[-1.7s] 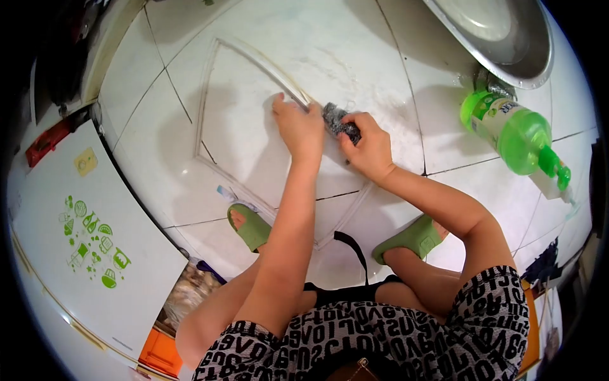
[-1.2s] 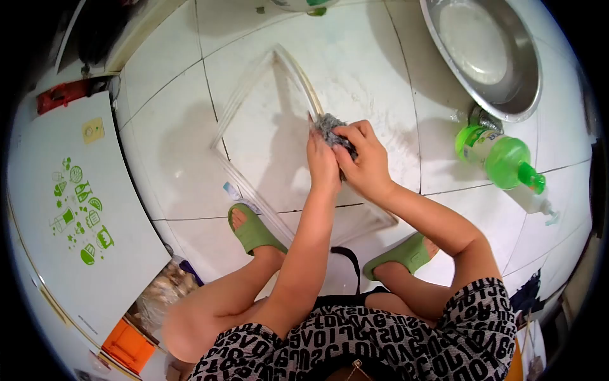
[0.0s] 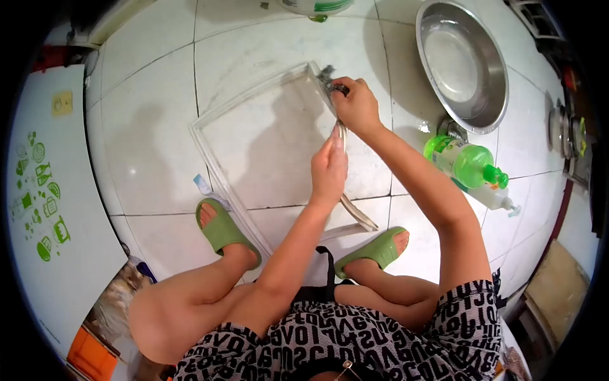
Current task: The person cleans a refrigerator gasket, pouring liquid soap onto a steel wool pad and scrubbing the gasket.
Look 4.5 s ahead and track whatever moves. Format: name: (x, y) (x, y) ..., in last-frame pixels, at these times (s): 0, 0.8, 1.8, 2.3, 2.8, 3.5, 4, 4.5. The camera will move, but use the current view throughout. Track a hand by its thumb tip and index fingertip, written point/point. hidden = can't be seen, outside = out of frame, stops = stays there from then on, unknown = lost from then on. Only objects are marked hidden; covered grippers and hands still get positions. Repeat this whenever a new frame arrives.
white refrigerator gasket: (281, 162) (305, 167) (313, 160) (313, 157) (317, 163) (324, 174) (328, 171) (317, 177)
steel wool pad: (333, 85) (366, 115) (379, 150) (375, 140) (369, 118) (393, 95) (395, 119) (357, 144)
left hand: (338, 140)/(345, 129) (372, 160)/(372, 146) (357, 120)/(358, 131) (351, 124)/(368, 129) (347, 122)/(367, 120) (367, 136)/(384, 150) (356, 124)/(373, 125) (337, 113)/(349, 116)
right hand: (335, 92)/(334, 85) (365, 130)/(370, 115) (369, 161)/(378, 145) (368, 146)/(377, 135) (368, 131)/(374, 128) (392, 91)/(395, 89) (377, 115)/(375, 102) (363, 159)/(365, 148)

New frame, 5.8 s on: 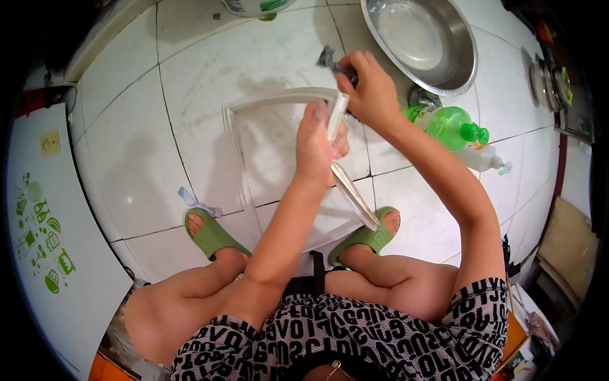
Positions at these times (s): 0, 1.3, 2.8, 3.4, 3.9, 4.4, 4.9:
white refrigerator gasket: (295, 171) (194, 58) (307, 109) (310, 111) (302, 120) (312, 128) (316, 137)
steel wool pad: (341, 70) (403, 50) (355, 97) (374, 106) (359, 146) (343, 143) (363, 110)
left hand: (320, 104)/(331, 114) (234, 42)/(213, 37) (342, 125)/(356, 130) (344, 134)/(353, 151) (320, 111)/(339, 118) (343, 122)/(352, 127) (359, 133)/(367, 137)
right hand: (341, 79)/(345, 70) (401, 33)/(391, 26) (356, 103)/(360, 98) (359, 103)/(366, 93) (352, 152)/(358, 139) (352, 150)/(353, 141) (367, 115)/(370, 110)

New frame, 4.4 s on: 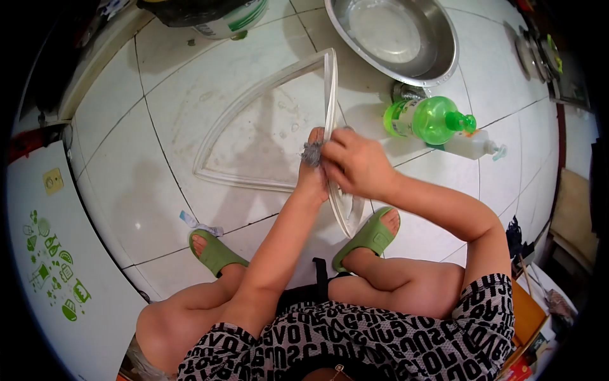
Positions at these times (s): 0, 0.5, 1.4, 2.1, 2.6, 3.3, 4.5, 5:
white refrigerator gasket: (290, 143) (296, 151) (297, 153) (297, 149) (291, 158) (297, 165) (285, 162) (256, 145)
steel wool pad: (319, 154) (339, 117) (338, 118) (363, 113) (323, 123) (328, 131) (343, 139) (327, 148)
left hand: (320, 132)/(330, 136) (338, 140)/(347, 143) (331, 139)/(341, 142) (340, 144)/(344, 136) (318, 130)/(332, 141) (316, 131)/(329, 137) (286, 122)/(305, 115) (269, 121)/(290, 123)
right hand: (330, 160)/(329, 151) (343, 122)/(346, 115) (341, 120)/(344, 116) (348, 101)/(347, 101) (329, 132)/(331, 122) (333, 136)/(335, 126) (334, 150)/(340, 132) (323, 168)/(325, 150)

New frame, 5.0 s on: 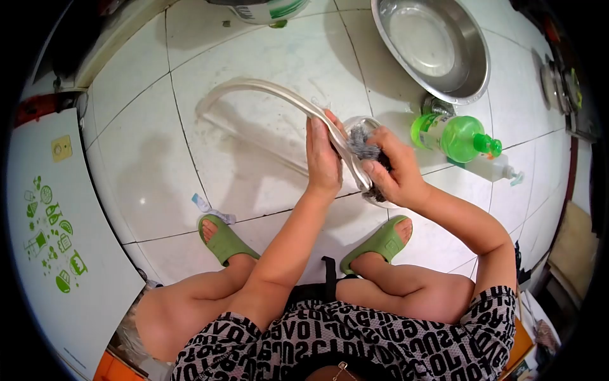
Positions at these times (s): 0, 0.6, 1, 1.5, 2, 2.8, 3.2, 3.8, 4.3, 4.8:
white refrigerator gasket: (295, 138) (317, 134) (329, 135) (329, 137) (322, 145) (331, 147) (339, 150) (347, 144) (344, 141) (345, 157)
steel wool pad: (368, 152) (332, 123) (344, 112) (362, 115) (331, 159) (344, 157) (346, 155) (373, 160) (348, 142) (357, 136)
left hand: (312, 115)/(332, 121) (334, 138)/(355, 138) (349, 149)/(368, 151) (356, 150)/(372, 165) (302, 124)/(320, 134) (305, 123)/(329, 135) (317, 131)/(341, 137) (337, 128)/(356, 150) (333, 127)/(346, 129) (339, 144)/(348, 148)
right hand: (361, 172)/(365, 154) (345, 134)/(346, 129) (349, 121)/(352, 122) (349, 114)/(353, 103) (337, 175)/(340, 160) (341, 159)/(349, 158) (341, 150)/(347, 151) (354, 120)/(362, 127) (347, 137)/(346, 125) (347, 113)/(350, 105)

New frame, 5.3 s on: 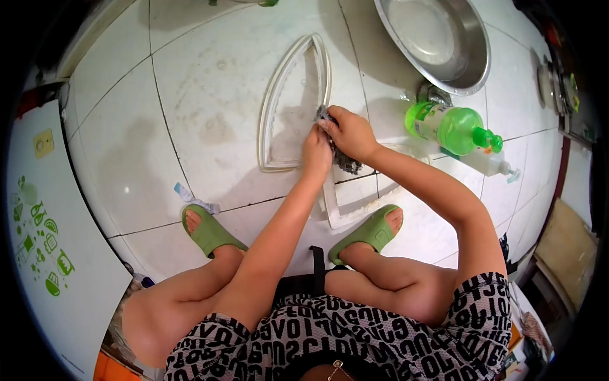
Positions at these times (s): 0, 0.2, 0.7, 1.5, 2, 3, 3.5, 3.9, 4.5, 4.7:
white refrigerator gasket: (328, 138) (327, 137) (322, 136) (322, 132) (316, 129) (318, 128) (317, 128) (325, 138) stops
steel wool pad: (338, 143) (337, 148) (331, 150) (335, 112) (325, 132) (317, 95) (326, 108) (342, 92) (342, 129) (341, 107)
left hand: (321, 124)/(328, 124) (314, 125)/(322, 130) (313, 121)/(319, 124) (318, 121)/(321, 132) (309, 114)/(315, 127) (313, 117)/(316, 131) (314, 121)/(316, 130) (323, 134)/(324, 146) stops
right hand: (324, 122)/(332, 120) (323, 125)/(333, 126) (316, 124)/(323, 120) (326, 84)/(332, 84) (314, 115)/(321, 110) (303, 70)/(309, 66) (317, 83)/(322, 79) (330, 61)/(336, 58) (329, 108)/(335, 103) (330, 82)/(335, 79)

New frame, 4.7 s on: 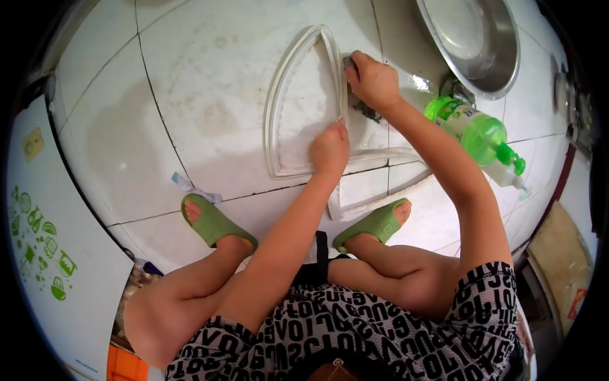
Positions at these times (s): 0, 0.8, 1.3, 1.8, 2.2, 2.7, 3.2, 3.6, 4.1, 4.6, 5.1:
white refrigerator gasket: (341, 129) (350, 142) (344, 138) (360, 137) (355, 141) (359, 157) (359, 154) (368, 155) (386, 164) (389, 170) (385, 173)
steel wool pad: (361, 97) (369, 57) (366, 107) (385, 53) (399, 102) (360, 124) (432, 80) (436, 87) (407, 90) (369, 139) (347, 171)
stainless steel basin: (467, 36) (467, 36) (467, 36) (467, 36) (467, 36) (467, 36) (475, 22) (471, 25) (449, 33) (409, 48) (383, 65)
left hand: (341, 123)/(337, 135) (350, 139)/(343, 151) (300, 69)/(287, 55) (335, 88)/(342, 77) (324, 87)/(317, 69) (343, 92)/(343, 70) (297, 76)/(308, 76) (275, 72)/(295, 77) (311, 77)/(322, 58) (314, 78)/(332, 59) (313, 69)/(324, 52)
right hand: (350, 68)/(356, 64) (353, 26)/(358, 21) (337, 80)/(352, 61) (380, 44)/(379, 26) (377, 71)/(390, 36) (352, 114)/(355, 100) (435, 44)/(440, 33) (439, 57)/(437, 55) (420, 89)/(418, 89) (380, 136)/(380, 130) (362, 173)/(361, 163)

